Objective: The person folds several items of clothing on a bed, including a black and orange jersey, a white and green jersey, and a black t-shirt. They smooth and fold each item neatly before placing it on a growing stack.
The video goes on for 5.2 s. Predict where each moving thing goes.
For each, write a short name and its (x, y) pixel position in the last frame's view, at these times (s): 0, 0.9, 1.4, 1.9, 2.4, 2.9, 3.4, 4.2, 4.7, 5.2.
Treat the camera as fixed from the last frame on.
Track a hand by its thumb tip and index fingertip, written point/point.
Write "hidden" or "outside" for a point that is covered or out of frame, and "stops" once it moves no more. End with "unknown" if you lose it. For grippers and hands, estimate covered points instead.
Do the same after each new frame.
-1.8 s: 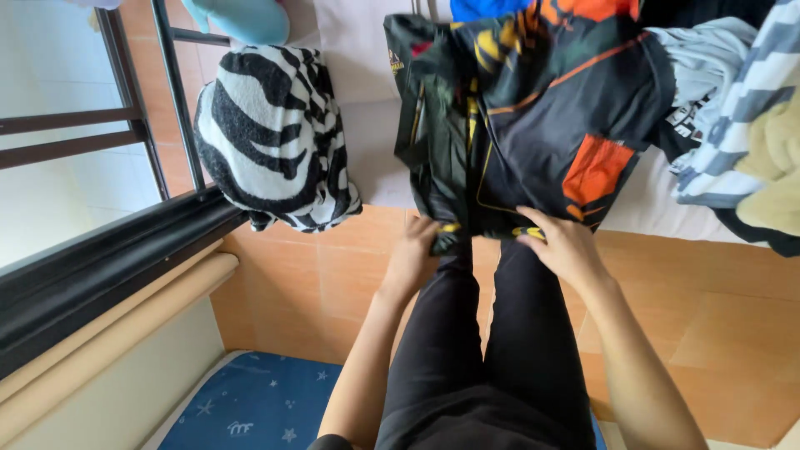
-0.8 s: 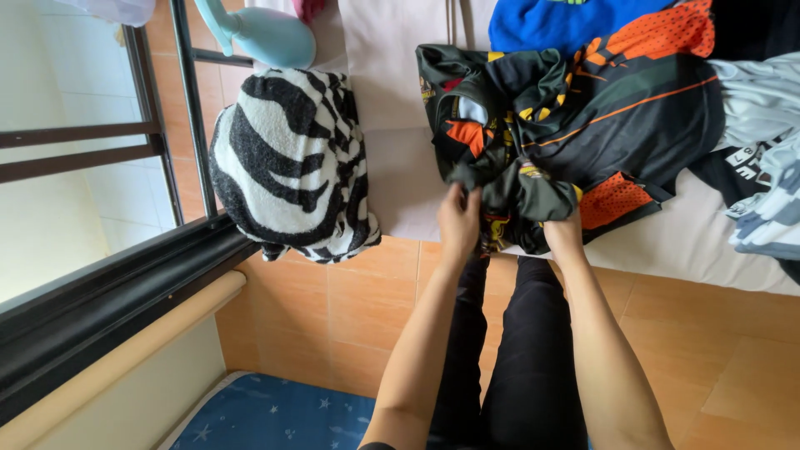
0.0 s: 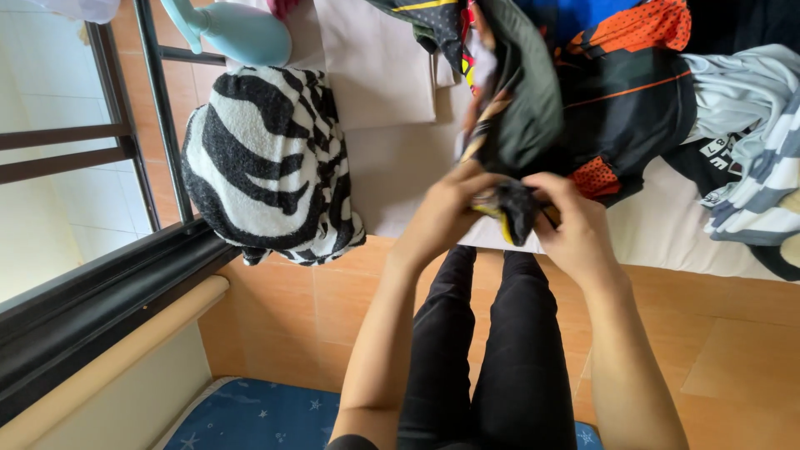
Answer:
black and orange long-sleeved jersey: (556, 106) (529, 163) (530, 156) (524, 164) (522, 163) (524, 178) (531, 197) (481, 188) (472, 181) (474, 188)
left hand: (481, 208)/(498, 171) (419, 179)/(394, 149) (407, 179)/(392, 175) (395, 196)/(370, 186) (504, 235)/(462, 233) (464, 232)/(459, 244) (514, 241)/(493, 222) (394, 199)/(361, 197) (422, 207)/(388, 197) (434, 212)/(401, 193)
right hand: (530, 212)/(533, 183) (607, 207)/(635, 191) (598, 217)/(612, 220) (598, 208)/(623, 202) (640, 236)/(645, 246) (673, 253)/(699, 264) (575, 247)/(581, 221) (409, 168)/(385, 146) (351, 199)/(352, 190) (379, 197)/(377, 187)

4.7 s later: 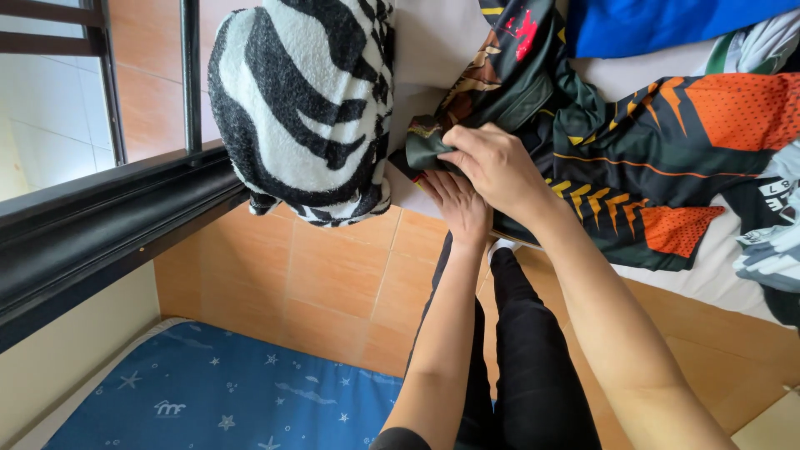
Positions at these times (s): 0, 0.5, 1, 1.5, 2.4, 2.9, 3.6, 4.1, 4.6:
black and orange long-sleeved jersey: (569, 156) (563, 165) (594, 193) (578, 169) (579, 189) (575, 186) (574, 176) (575, 177) (588, 173)
left hand: (476, 177)/(443, 159) (494, 185)/(463, 158) (487, 190)/(462, 169) (490, 193)/(468, 166) (447, 223)/(439, 203) (412, 218)/(431, 199) (385, 222)/(410, 193) (409, 205)/(400, 191) (476, 162)/(456, 149)
right hand: (444, 153)/(450, 141) (458, 156)/(457, 144) (512, 190)/(508, 192) (462, 175)/(468, 173) (463, 261)/(468, 254) (477, 235)/(474, 219) (533, 229)/(527, 203) (602, 248)/(621, 238) (615, 246)/(618, 241)

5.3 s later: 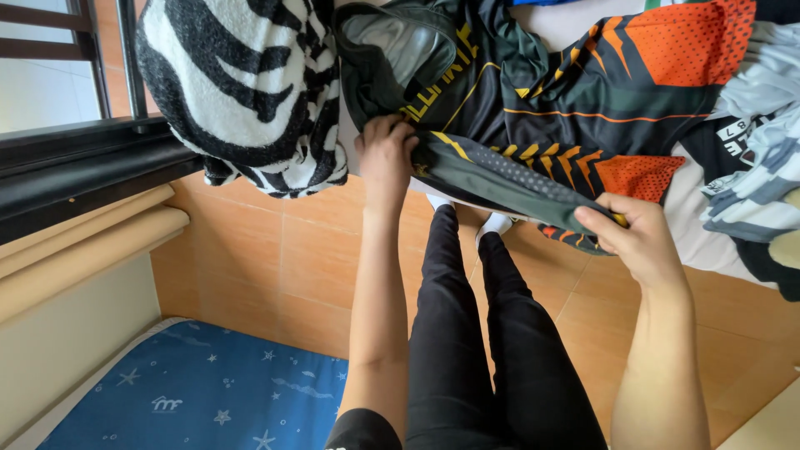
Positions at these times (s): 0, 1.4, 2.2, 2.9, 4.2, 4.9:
black and orange long-sleeved jersey: (512, 115) (527, 114) (538, 121) (516, 123) (502, 129) (493, 121)
left hand: (414, 140)/(409, 127) (515, 179)/(517, 165) (464, 170)/(467, 169) (415, 163)/(380, 164) (319, 74)/(298, 74) (366, 149)/(354, 117)
right hand: (581, 214)/(589, 231) (613, 194)/(627, 176) (667, 204)/(665, 202) (605, 233)/(609, 210) (443, 190)/(439, 157) (398, 136)/(401, 128)

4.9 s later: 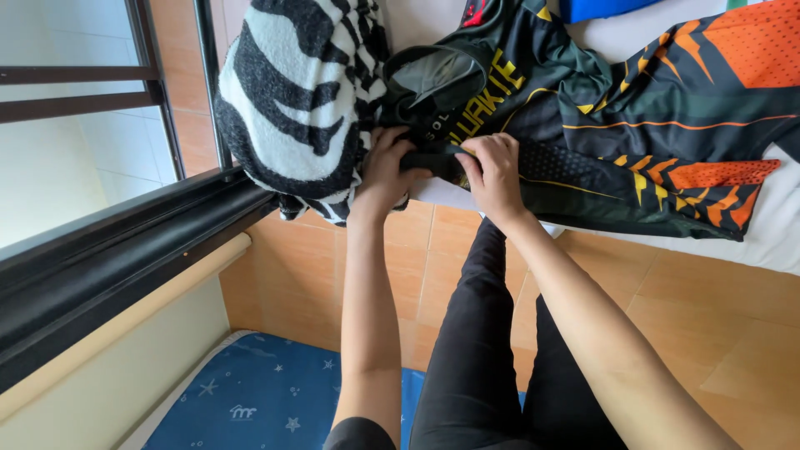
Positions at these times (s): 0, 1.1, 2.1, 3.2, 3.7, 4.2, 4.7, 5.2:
black and orange long-sleeved jersey: (562, 135) (571, 116) (599, 134) (593, 159) (597, 139) (527, 104) (519, 67) (503, 74)
left hand: (426, 171)/(414, 141) (413, 131)/(380, 138) (647, 144)/(644, 115) (550, 135)/(567, 111) (573, 95)/(559, 80) (420, 35)/(404, 14) outside/(425, 4) (403, 23)/(402, 22)
right hand: (458, 156)/(463, 148) (515, 187)/(524, 148) (747, 177)/outside (758, 229)/(749, 209) (630, 168)/(619, 156) (543, 25)/outside outside outside

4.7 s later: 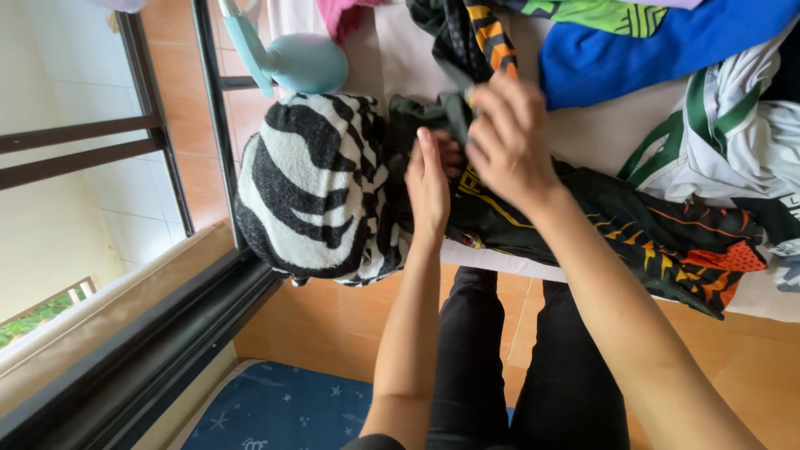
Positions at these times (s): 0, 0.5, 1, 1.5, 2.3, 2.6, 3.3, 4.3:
black and orange long-sleeved jersey: (538, 212) (519, 199) (535, 208) (601, 247) (614, 247) (614, 248) (587, 214) (575, 215)
left hand: (426, 131)/(442, 138) (419, 144)/(415, 132) (409, 152)/(405, 144) (518, 194)/(557, 186) (505, 241)/(534, 210) (543, 213)/(534, 201) (645, 264)/(624, 246) (718, 301)/(752, 285)
right hand: (476, 134)/(479, 128) (487, 73)/(502, 44) (740, 213)/(729, 200) (781, 413)/(766, 418) (647, 272)/(661, 253) (730, 292)/(727, 285) (704, 268)/(723, 251) (759, 267)/(775, 250)

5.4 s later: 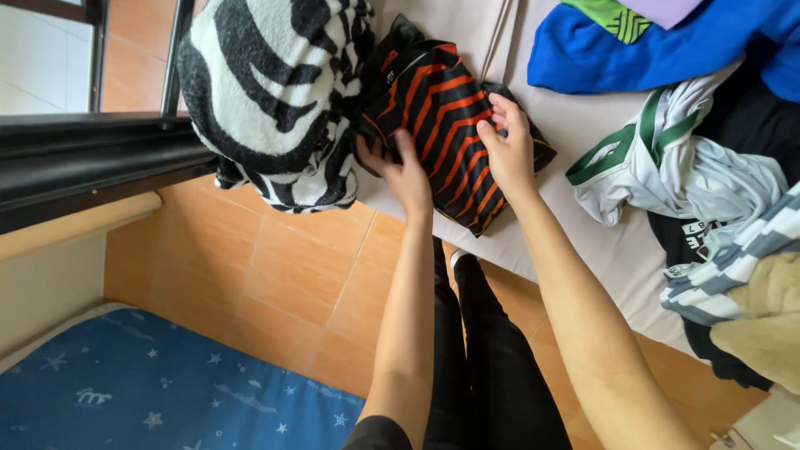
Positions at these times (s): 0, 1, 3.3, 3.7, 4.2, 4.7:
black and orange long-sleeved jersey: (444, 131) (450, 139) (429, 158) (445, 155) (470, 151) (433, 114)
left hand: (395, 139)/(360, 138) (465, 119)/(452, 89) unknown
right hand: (480, 125)/(490, 95) (479, 166)/(474, 126) (486, 162)/(507, 115) (499, 177)/(521, 152) (541, 189)/(539, 166) (480, 82)/(488, 63)

